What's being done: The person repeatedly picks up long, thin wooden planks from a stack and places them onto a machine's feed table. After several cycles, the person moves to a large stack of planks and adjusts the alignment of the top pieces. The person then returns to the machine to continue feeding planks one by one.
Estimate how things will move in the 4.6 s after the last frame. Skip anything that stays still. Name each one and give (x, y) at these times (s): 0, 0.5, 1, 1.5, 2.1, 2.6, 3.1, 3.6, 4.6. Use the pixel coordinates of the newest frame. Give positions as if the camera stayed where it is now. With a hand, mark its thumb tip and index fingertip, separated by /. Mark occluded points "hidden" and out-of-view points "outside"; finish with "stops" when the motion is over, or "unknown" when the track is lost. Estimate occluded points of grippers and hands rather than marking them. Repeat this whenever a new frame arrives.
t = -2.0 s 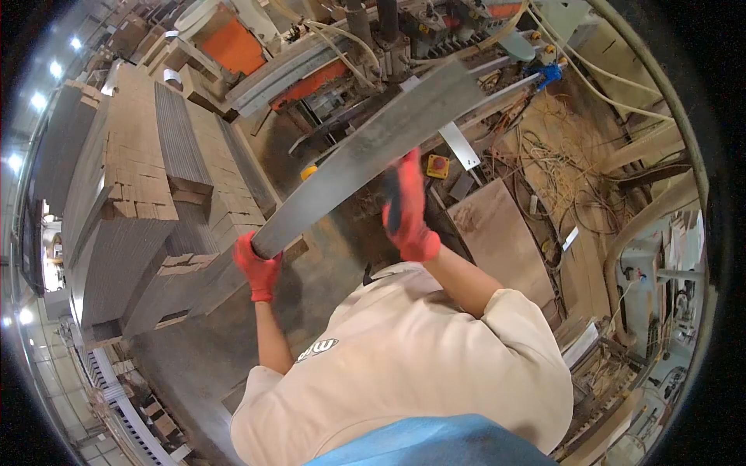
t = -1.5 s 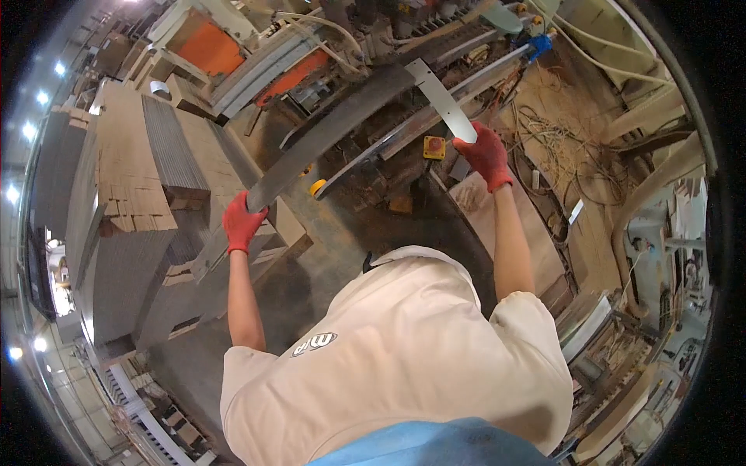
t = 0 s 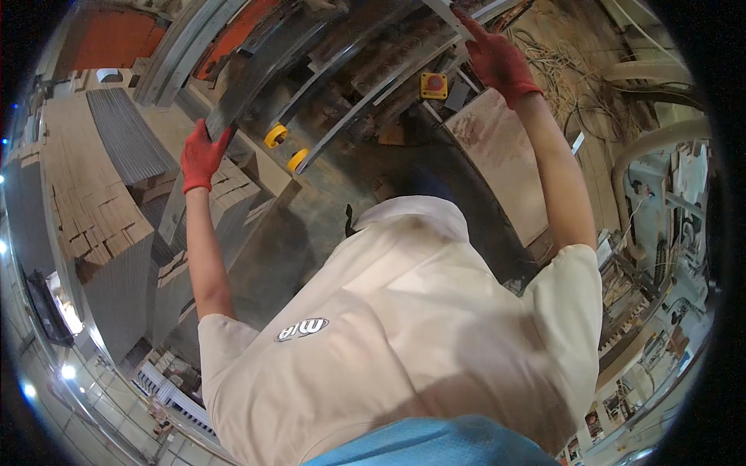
long gray wooden plank: (237, 99) (238, 106) (241, 108) (241, 111) (249, 116) (247, 115) (239, 110) (236, 99) (301, 219)
short white board: (449, 14) (439, 8) (444, 8) (441, 5) (446, 10) (448, 11) (439, 7) (431, 3) (426, 21)
left hand: (230, 126)/(210, 130) (232, 129)/(209, 132) (234, 126)/(212, 121) (237, 126)/(212, 125) (235, 131)/(210, 124) (237, 128)/(210, 126) (238, 125)/(212, 123) (236, 120)/(216, 111) (279, 281)/(268, 301)
right hand: (472, 43)/(456, 10) (472, 46)/(453, 9) (478, 46)/(460, 8) (475, 42)/(455, 6) (477, 46)/(459, 6) (476, 44)/(460, 6) (469, 39)/(451, 1) (463, 36)/outside (441, 48)/(446, 10)

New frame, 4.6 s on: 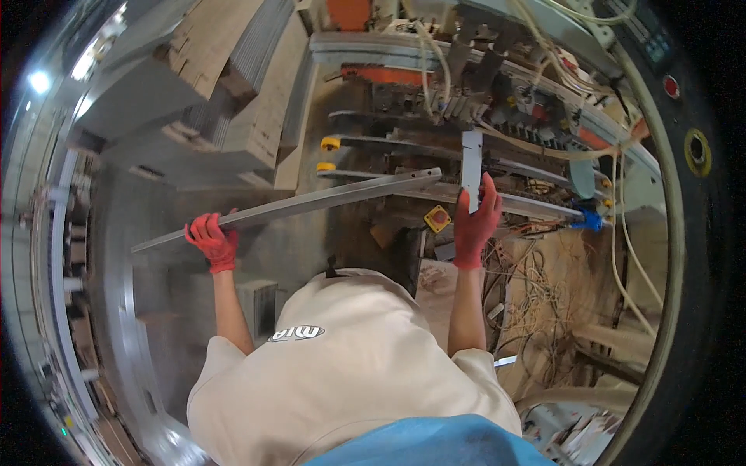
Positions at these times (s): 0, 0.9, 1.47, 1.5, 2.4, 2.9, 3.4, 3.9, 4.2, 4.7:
long gray wooden plank: (280, 209) (259, 344) (260, 407) (259, 409) (251, 418) (247, 415) hidden hidden hidden hidden
left hand: (232, 215)/(216, 213) (235, 382)/(227, 396) (305, 423)/(300, 433) (302, 424)/(297, 435) (289, 423)/(300, 436) (291, 422)/(306, 424) (295, 349)/(291, 361) (212, 134)/(197, 132) (202, 15)/(181, 21) (158, 52)/(148, 66)
right hand: (463, 192)/(488, 174) (281, 275)/(272, 265) (252, 369)/(251, 365) (260, 373)/(259, 370) (330, 339)/(329, 330) (351, 330)/(354, 321) (355, 330)/(356, 317) (372, 286)/(372, 277) (371, 262)/(370, 252) (360, 236)/(360, 226)

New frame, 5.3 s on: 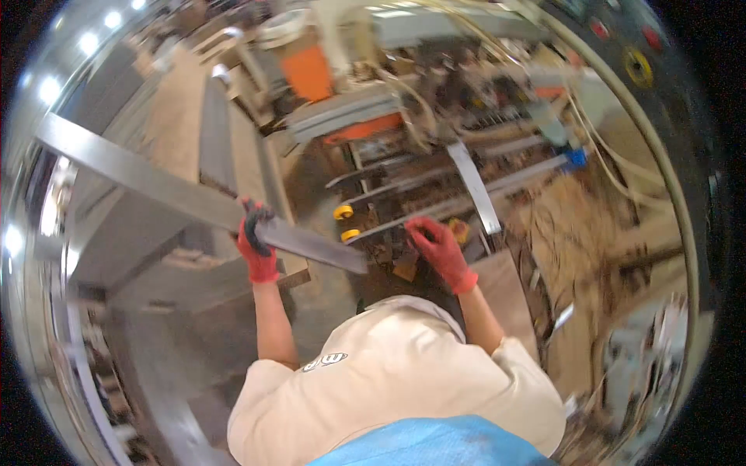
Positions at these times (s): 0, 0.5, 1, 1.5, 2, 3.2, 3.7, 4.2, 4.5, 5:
long gray wooden plank: (204, 206) (359, 211) (367, 182) (364, 182) (344, 167) (353, 165) (345, 163) (340, 164) (338, 164) (348, 165)
short white board: (474, 186) (474, 180) (487, 201) (499, 207) (487, 184) (480, 165) (483, 169) stops
left hand: (243, 217)/(246, 205) (296, 234)/(290, 212) (312, 205)/(308, 183) (309, 217)/(304, 200) (308, 189)/(301, 175) stops
right hand: (413, 234)/(409, 229) (479, 205)/(502, 195) (486, 233)/(503, 230) (492, 246)/(507, 248) (493, 221)/(507, 214) (490, 197)/(489, 174) (492, 201)/(496, 175) (498, 200)/(496, 175) (499, 200)/(499, 177) (492, 204)/(497, 179)

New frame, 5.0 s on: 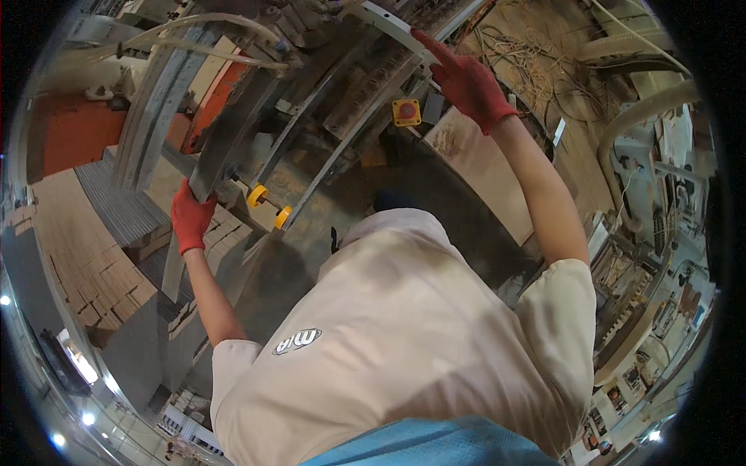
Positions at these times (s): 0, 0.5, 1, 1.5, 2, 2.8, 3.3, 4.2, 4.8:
short white board: (400, 31) (402, 34) (404, 35) (408, 32) (393, 26) (459, 52) (448, 141) (434, 170) (421, 144)
right hand: (435, 71)/(425, 37) (437, 73)/(430, 59) (438, 70)/(419, 34) (443, 69)/(425, 35) (435, 59)/(414, 23) (448, 81)/(451, 39) (463, 199)/(446, 150) (478, 221)/(424, 190) (439, 193)/(432, 136)

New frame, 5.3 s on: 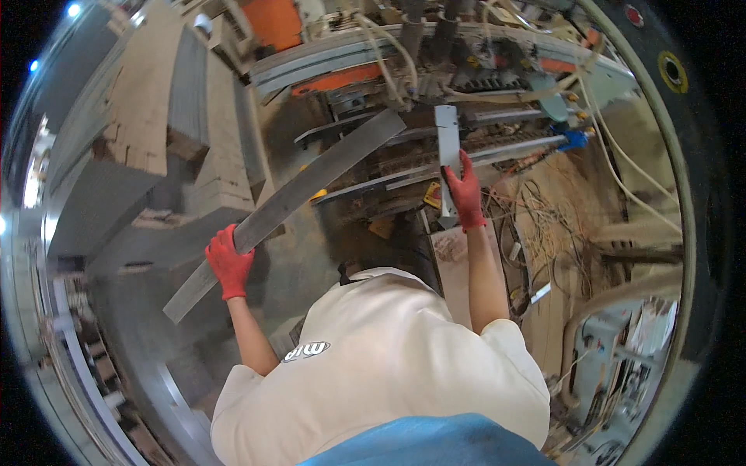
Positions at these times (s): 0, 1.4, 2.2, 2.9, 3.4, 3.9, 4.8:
long gray wooden plank: (277, 210) (327, 416) outside (336, 447) hidden hidden hidden
long gray wooden plank: hidden hidden hidden hidden hidden (73, 167) (97, 152)
left hand: (248, 247)/(234, 228) (374, 433)/(362, 446) (358, 451)/(362, 459) (383, 435)/(393, 437) (344, 378)/(345, 381) (200, 258)/(208, 241) (136, 131)/(152, 113)
right hand: (446, 166)/(457, 152) (255, 358)/(252, 351) (354, 367)/(352, 362) (395, 346)/(392, 338) (379, 350)/(376, 338) (364, 294)/(357, 281) (479, 202)/(456, 200)

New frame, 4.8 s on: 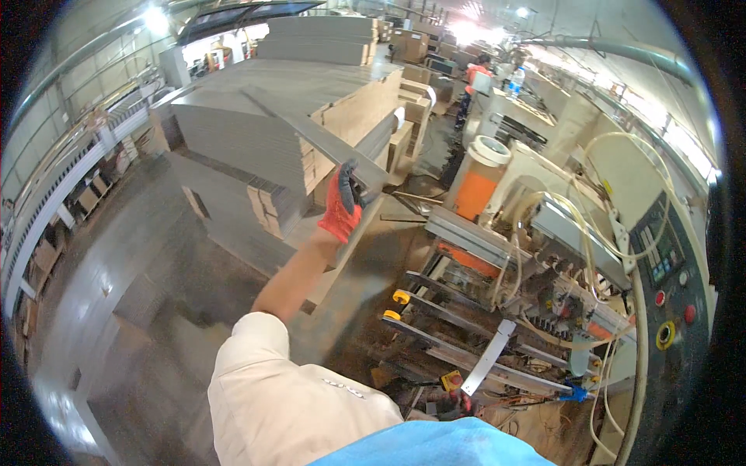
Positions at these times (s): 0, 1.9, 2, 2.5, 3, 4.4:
long gray wooden plank: (312, 132) (421, 259) stops
short white board: (488, 358) (510, 349) stops
left hand: (340, 154)/(354, 157) (394, 258)/(393, 245) stops
right hand: (476, 399)/(461, 389) (489, 381)/(507, 366) (491, 380)/(509, 361) (493, 374)/(505, 357) stops

